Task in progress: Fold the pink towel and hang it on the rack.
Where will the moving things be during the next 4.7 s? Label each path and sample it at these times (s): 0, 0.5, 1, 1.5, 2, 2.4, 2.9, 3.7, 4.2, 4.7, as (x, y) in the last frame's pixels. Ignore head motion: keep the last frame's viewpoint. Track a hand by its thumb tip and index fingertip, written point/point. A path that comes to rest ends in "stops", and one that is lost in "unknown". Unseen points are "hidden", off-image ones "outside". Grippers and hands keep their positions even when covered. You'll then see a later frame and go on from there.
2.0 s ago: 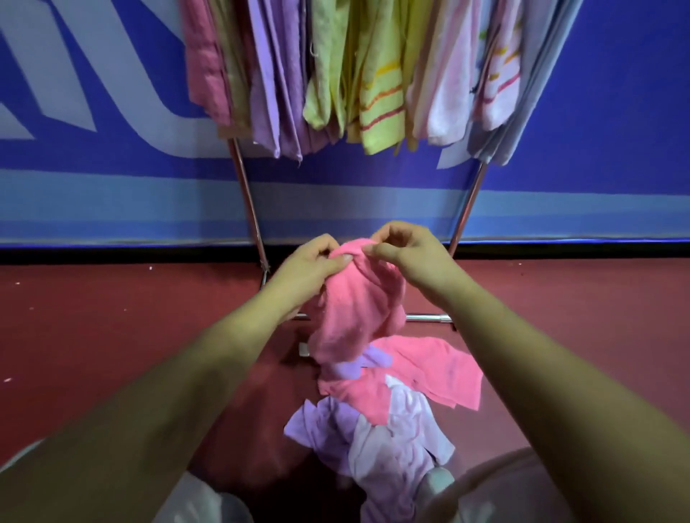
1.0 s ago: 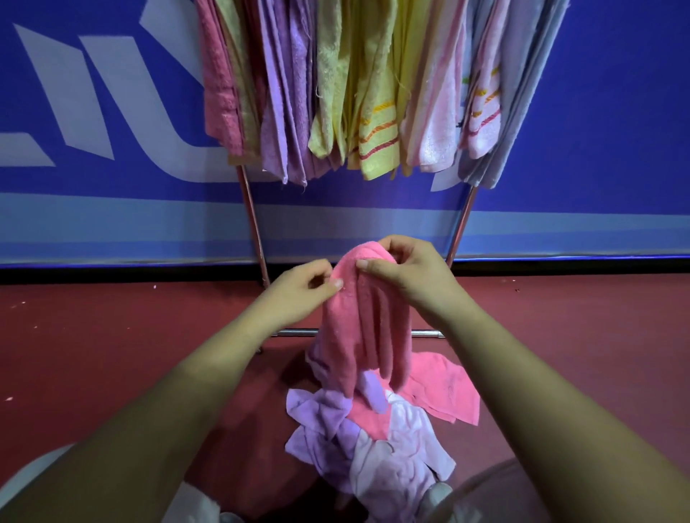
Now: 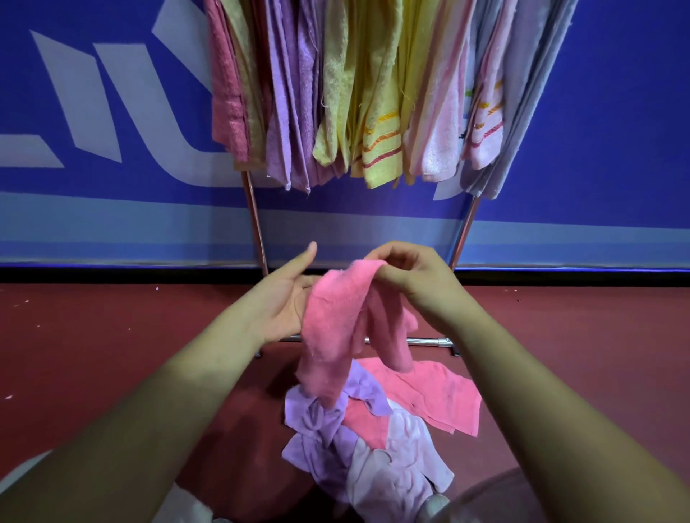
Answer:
pink towel: (343, 313) (337, 348) (344, 341) (353, 328) (336, 326) (347, 337) (340, 323) (335, 336) (343, 336) (353, 328)
left hand: (320, 249)/(349, 285) (350, 287)/(343, 283) (311, 264)/(329, 249) (360, 280)/(352, 260) (342, 261)/(339, 265) (336, 246)/(338, 256) (288, 236)/(291, 216) (347, 277)/(340, 274) (330, 284)/(333, 275) (346, 294)/(341, 271)
right hand: (370, 269)/(367, 271) (352, 302)/(349, 294) (378, 313)/(380, 312) (366, 267)/(364, 259) (363, 269)/(367, 273) (350, 287)/(357, 290) (396, 277)/(400, 292) (380, 265)/(364, 246) (374, 270)/(384, 284) (391, 251)/(400, 268)

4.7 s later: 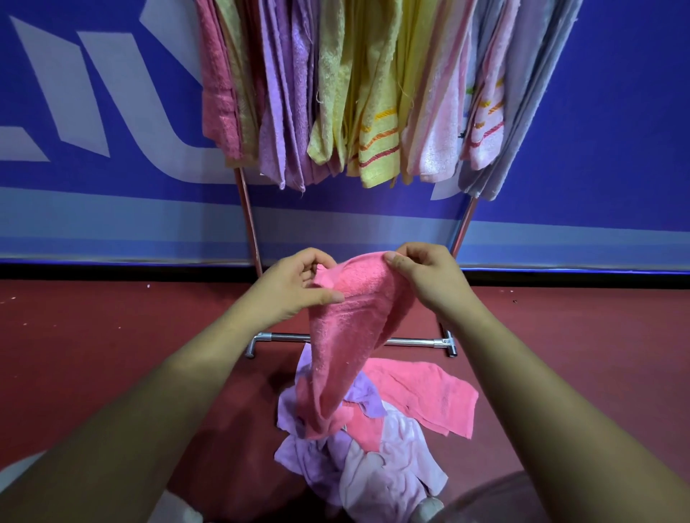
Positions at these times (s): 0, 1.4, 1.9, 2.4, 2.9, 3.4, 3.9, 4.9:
pink towel: (347, 334) (335, 308) (414, 195) (392, 223) (408, 225) (425, 228) (401, 217) (389, 216)
left hand: (340, 299)/(335, 274) (282, 190)/(291, 180) outside outside outside (409, 58)/(469, 52) outside outside
right hand: (387, 254)/(396, 272) (402, 221)/(422, 225) outside outside outside outside outside outside

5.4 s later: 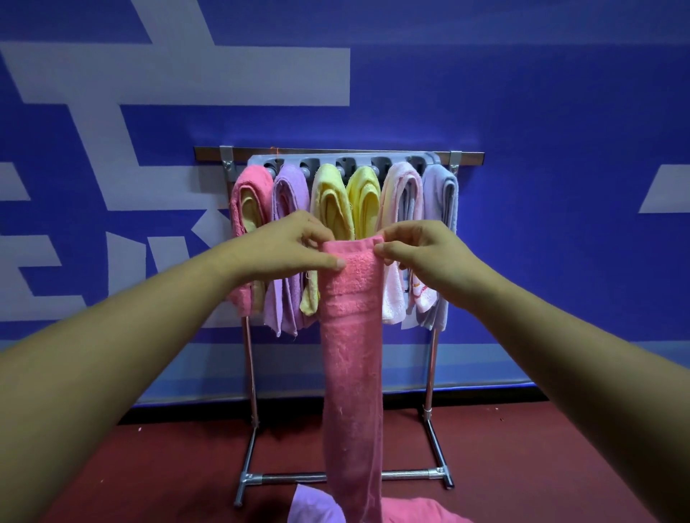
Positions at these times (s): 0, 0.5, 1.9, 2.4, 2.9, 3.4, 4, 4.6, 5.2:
pink towel: (353, 377) (335, 361) (333, 377) (353, 344) (377, 311) (407, 314) (458, 236) (436, 223) (432, 236)
left hand: (349, 269)/(338, 270) (351, 231)/(336, 229) (334, 304)/(339, 293) (377, 281)/(388, 277) (380, 290)/(381, 293) (429, 232)/(436, 236) (462, 175)/(469, 174) (429, 165)/(427, 165) (445, 175)/(428, 174)
right hand: (379, 248)/(372, 252) (379, 221)/(372, 226) (414, 267)/(415, 270) (371, 252)/(354, 273) (441, 244)/(436, 253) (439, 228)/(421, 239) (493, 144)/(471, 155) (457, 164)/(447, 166) (451, 178)/(443, 183)

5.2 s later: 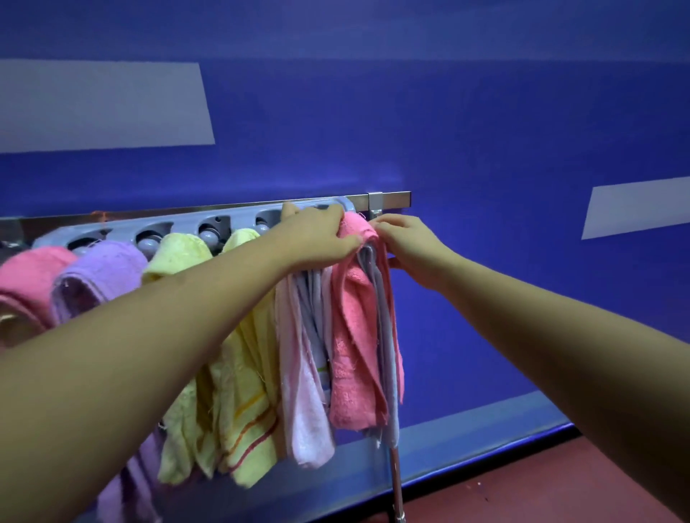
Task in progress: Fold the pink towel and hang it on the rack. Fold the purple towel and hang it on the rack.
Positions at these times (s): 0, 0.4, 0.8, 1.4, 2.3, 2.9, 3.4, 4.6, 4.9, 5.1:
pink towel: (358, 318) (340, 384) stops
left hand: (361, 229)/(338, 230) (328, 278)/(324, 268) outside outside outside outside outside outside outside outside
right hand: (371, 232)/(362, 238) (410, 297)/(412, 308) (374, 513)/(384, 501) outside outside outside outside outside outside outside

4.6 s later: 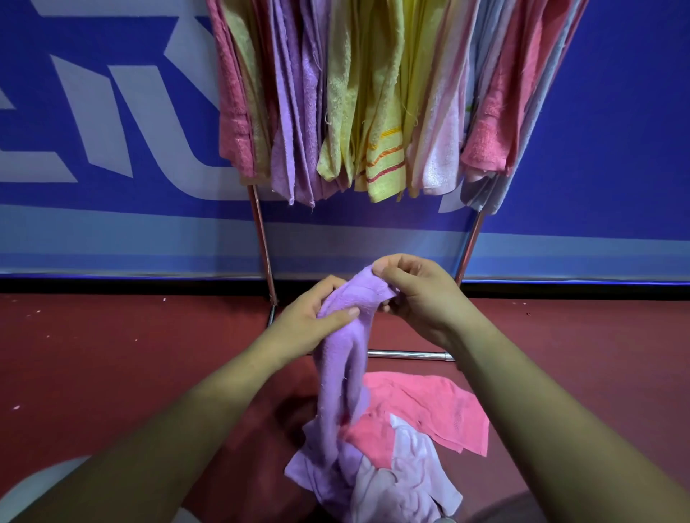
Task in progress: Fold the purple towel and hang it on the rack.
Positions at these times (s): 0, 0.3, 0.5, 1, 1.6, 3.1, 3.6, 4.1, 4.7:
purple towel: (345, 350) (343, 359) (339, 360) (347, 343) (345, 354) (303, 336) (322, 329) (322, 331) (338, 345)
left hand: (357, 311)/(356, 301) (339, 286)/(355, 294) (326, 282)/(340, 286) (351, 286)/(353, 303) (358, 293)/(351, 293) (304, 252)/(311, 254) (304, 245)/(311, 246) (283, 247)/(293, 246) (348, 309)/(343, 295)
right hand: (374, 270)/(373, 275) (371, 281)/(363, 274) (381, 276)/(379, 263) (382, 259)/(375, 267) (362, 274)/(361, 260) (341, 319)/(343, 303) (347, 317)/(355, 327) (371, 291)/(370, 301) (360, 285)/(358, 288)

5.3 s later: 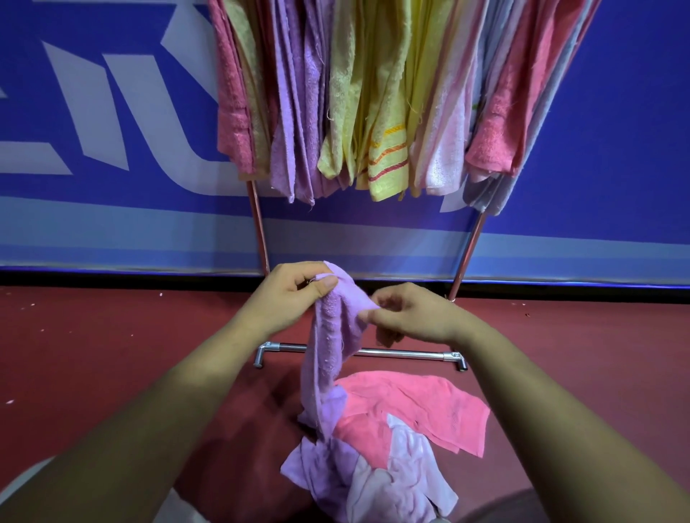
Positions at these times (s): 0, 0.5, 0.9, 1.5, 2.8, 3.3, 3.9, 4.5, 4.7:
purple towel: (332, 336) (323, 300) (351, 238) (376, 214) (438, 218) (394, 225) (418, 218) (421, 202) (403, 198)
left hand: (335, 277)/(346, 287) (292, 228)/(291, 223) (293, 28)/(289, 35) outside outside outside outside outside outside
right hand: (361, 316)/(375, 327) (389, 259)/(403, 262) (476, 23)/(512, 36) outside outside outside outside outside outside

